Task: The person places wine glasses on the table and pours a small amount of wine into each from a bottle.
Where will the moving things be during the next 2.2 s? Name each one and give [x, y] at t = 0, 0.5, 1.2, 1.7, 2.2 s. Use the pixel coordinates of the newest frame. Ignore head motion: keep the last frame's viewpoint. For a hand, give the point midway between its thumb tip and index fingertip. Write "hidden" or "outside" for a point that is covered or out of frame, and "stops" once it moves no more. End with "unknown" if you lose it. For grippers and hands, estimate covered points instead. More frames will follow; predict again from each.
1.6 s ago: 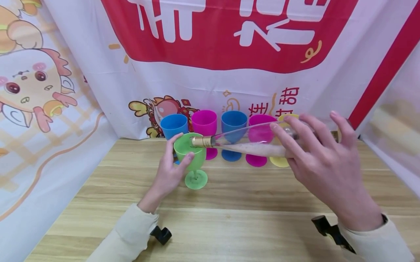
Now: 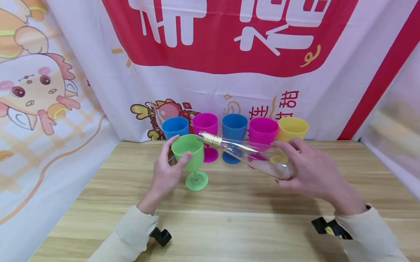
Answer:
green plastic wine glass: [190, 159] [175, 154] [147, 154] [147, 149] hidden
clear glass wine bottle: [256, 156] [264, 143] [345, 115] [352, 127] hidden
left hand: [181, 143] [165, 139] [135, 139] [137, 133] unknown
right hand: [271, 165] [279, 158] [336, 132] [340, 139] unknown

